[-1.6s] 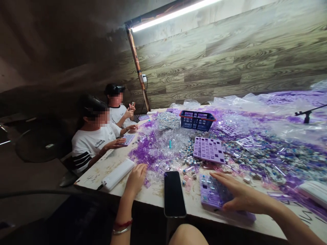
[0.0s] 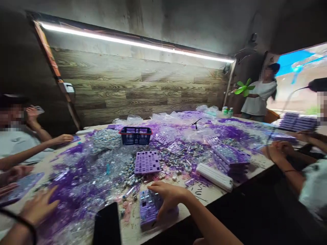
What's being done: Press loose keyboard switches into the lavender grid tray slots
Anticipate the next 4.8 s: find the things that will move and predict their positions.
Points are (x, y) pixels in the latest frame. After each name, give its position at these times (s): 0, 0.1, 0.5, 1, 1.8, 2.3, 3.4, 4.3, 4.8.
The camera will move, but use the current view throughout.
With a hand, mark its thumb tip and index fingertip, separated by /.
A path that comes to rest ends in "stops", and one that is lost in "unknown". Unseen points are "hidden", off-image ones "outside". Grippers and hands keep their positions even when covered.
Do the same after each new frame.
small clear plastic piece: hidden hidden hidden hidden hidden hidden hidden (147, 181) (144, 191)
right hand: (159, 228)/(147, 187) (160, 227)/(148, 188) (163, 225)/(151, 190) (167, 219)/(152, 192) (168, 218)/(153, 192) (166, 220)/(152, 192) (166, 220)/(152, 192) (154, 203)/(149, 183) (149, 190)/(145, 188)

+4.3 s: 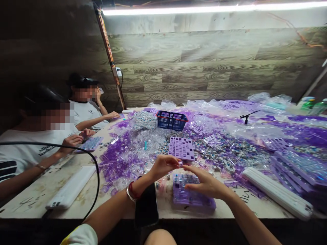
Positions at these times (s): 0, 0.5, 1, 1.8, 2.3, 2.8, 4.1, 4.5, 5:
small clear plastic piece: (180, 164) (176, 171) (177, 167) (179, 167) stops
left hand: (180, 167)/(179, 165) (176, 174)/(179, 169) (177, 170)/(178, 168) (177, 171)/(179, 173) (177, 172)/(180, 174) (176, 172)/(179, 174) (176, 171)/(179, 174) (176, 170)/(176, 175) (175, 170)/(176, 175)
right hand: (186, 186)/(181, 166) (181, 173)/(178, 169) (180, 169)/(178, 167) (183, 168)/(182, 165) stops

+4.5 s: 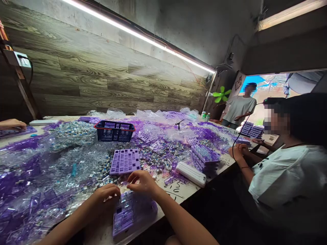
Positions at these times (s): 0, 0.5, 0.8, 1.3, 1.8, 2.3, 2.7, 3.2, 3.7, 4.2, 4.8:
small clear plastic piece: (123, 189) (124, 187) (125, 191) (125, 192) (125, 193) (125, 191) (125, 191) (125, 192) (119, 199) stops
left hand: (118, 194)/(119, 199) (117, 194)/(119, 200) (119, 195)/(118, 201) (121, 198)/(119, 201) (121, 198)/(119, 201) (120, 198)/(119, 201) (120, 198)/(119, 202) (120, 199)/(119, 201) (118, 201)/(119, 198) stops
right hand: (128, 186)/(127, 184) (129, 188)/(127, 185) (130, 191)/(126, 189) (131, 192)/(128, 190) (129, 192)/(128, 190) (130, 192)/(128, 190) (130, 191)/(128, 189) (130, 192)/(128, 190) (125, 198)/(121, 198) (127, 197)/(122, 199) (127, 197)/(118, 207)

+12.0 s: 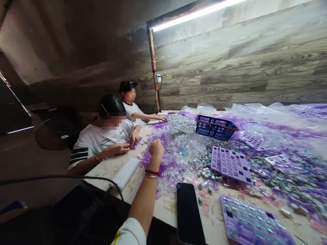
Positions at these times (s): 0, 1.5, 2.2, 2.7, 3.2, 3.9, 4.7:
small clear plastic piece: hidden hidden (179, 140) (191, 146) (196, 151) (198, 152) (200, 153)
left hand: (158, 145)/(160, 143) (154, 150)/(157, 149) (179, 140)/(178, 141) (194, 147)/(191, 148) (199, 151)/(196, 152) (202, 153)/(198, 154) (202, 154)/(199, 154)

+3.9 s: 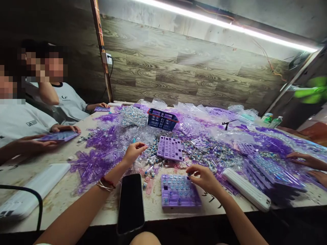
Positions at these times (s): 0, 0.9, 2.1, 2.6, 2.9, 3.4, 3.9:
small clear plastic piece: (146, 146) (148, 146) (150, 148) (150, 148) (149, 149) (167, 166) (174, 169)
left hand: (149, 146)/(147, 147) (149, 147)/(147, 148) (152, 148)/(149, 149) (152, 149)/(149, 149) (152, 149)/(150, 150) (166, 169)/(164, 169) (168, 173)/(168, 172)
right hand: (190, 177)/(186, 175) (191, 176)/(185, 173) (192, 176)/(185, 168) (192, 176)/(184, 170) (191, 176)/(183, 168) (177, 175)/(172, 169) (185, 173)/(182, 171)

